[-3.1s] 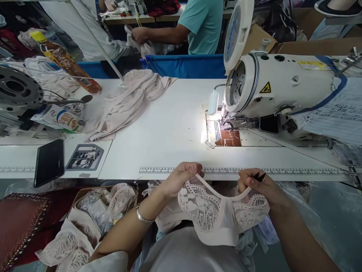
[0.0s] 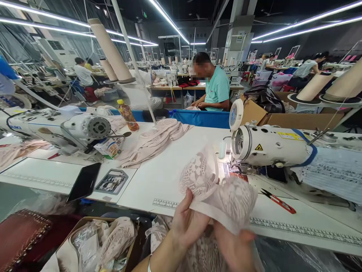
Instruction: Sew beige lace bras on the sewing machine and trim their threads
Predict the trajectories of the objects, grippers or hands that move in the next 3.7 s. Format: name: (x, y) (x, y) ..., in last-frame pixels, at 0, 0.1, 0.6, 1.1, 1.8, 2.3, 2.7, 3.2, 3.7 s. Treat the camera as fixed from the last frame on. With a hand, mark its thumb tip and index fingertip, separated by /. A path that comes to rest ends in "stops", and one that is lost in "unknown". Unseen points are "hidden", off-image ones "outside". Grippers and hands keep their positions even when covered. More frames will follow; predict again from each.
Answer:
beige lace bra: (218, 193) (219, 191) (231, 192) (236, 194) (236, 195) (235, 194) (236, 195) (235, 194) (225, 192)
left hand: (190, 186)/(212, 181) (182, 186)/(197, 178) (183, 181)/(193, 170) (184, 184)/(197, 173) (187, 186)/(199, 173) (184, 181)/(198, 175) stops
right hand: (238, 217)/(220, 197) (259, 208)/(243, 191) (265, 200)/(262, 191) (264, 203)/(266, 190) (263, 204)/(262, 190) (260, 204)/(261, 191) (260, 205)/(259, 192) (260, 206)/(258, 193) (254, 204)/(253, 192)

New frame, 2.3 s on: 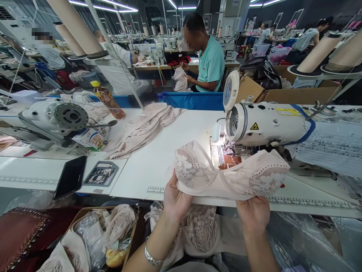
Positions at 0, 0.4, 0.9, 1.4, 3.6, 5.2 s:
beige lace bra: (229, 176) (229, 177) (229, 176) (219, 175) hidden (30, 165)
beige lace bra: (195, 230) (195, 230) (195, 230) (195, 230) hidden (201, 180)
right hand: (253, 183)/(254, 171) (253, 183)/(252, 171) (252, 185)/(251, 173) (246, 183)/(247, 172) unknown

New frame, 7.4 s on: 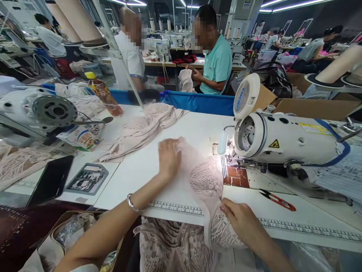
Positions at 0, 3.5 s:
left hand: (182, 152)/(184, 142) (185, 118)/(186, 118)

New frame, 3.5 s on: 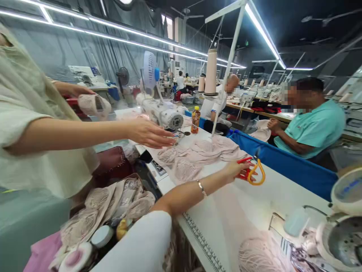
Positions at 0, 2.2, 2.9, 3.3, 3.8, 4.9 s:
left hand: (252, 164)/(251, 165) (240, 195)/(243, 193) outside outside outside outside

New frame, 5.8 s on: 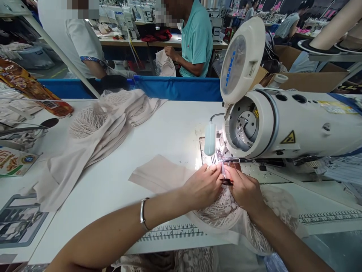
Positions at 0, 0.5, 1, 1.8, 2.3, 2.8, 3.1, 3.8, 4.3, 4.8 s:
beige lace bra: (235, 212) (234, 211) (234, 211) (236, 212) (228, 203) (221, 198) (226, 192) (226, 189) (225, 186) (224, 183)
red and black thread snips: (227, 182) (225, 181) (226, 179) (231, 177) (224, 173) (243, 203) (244, 187) (236, 180) (236, 179) (236, 176)
left hand: (223, 186)/(219, 178) (223, 185)/(217, 178) (220, 182)/(220, 170) (217, 193)/(225, 180) (210, 177)/(214, 181) (220, 189)/(219, 183) (221, 188)/(217, 186) (226, 190)/(217, 185) (224, 192)/(219, 176) (224, 187)/(219, 169)
right hand: (229, 173)/(223, 168) (228, 175)/(220, 166) (231, 175)/(220, 164) (233, 175)/(227, 171) (231, 170)/(222, 169) (239, 195)/(241, 202) (238, 181)/(240, 186) (240, 179)/(222, 164) (237, 177)/(220, 166) (240, 174)/(220, 165)

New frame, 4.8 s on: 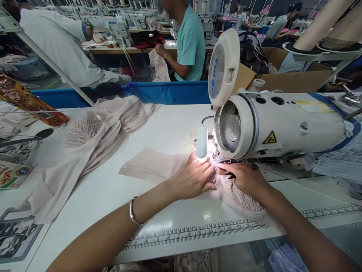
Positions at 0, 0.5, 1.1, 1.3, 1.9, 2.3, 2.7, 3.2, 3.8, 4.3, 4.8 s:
beige lace bra: (219, 184) (223, 185) (221, 181) (222, 181) (219, 178) (217, 174) (217, 172) (216, 171) (220, 173) (219, 173) (216, 172)
red and black thread snips: (231, 176) (240, 184) (233, 178) (238, 180) (233, 175) (232, 175) (231, 174) (234, 172) (236, 167) (233, 176) (230, 177)
left hand: (218, 188)/(214, 170) (218, 186)/(211, 176) (216, 183)/(212, 173) (217, 184)/(213, 174) (218, 184)/(210, 166) (207, 176)/(208, 177) (204, 169)/(210, 170) (202, 163)/(209, 163) (218, 186)/(214, 170) (213, 183)/(216, 168) (204, 171)/(214, 165)
right hand: (236, 174)/(216, 166) (244, 183)/(227, 173) (239, 176)/(218, 166) (241, 177)/(222, 169) (238, 174)/(219, 167) unknown

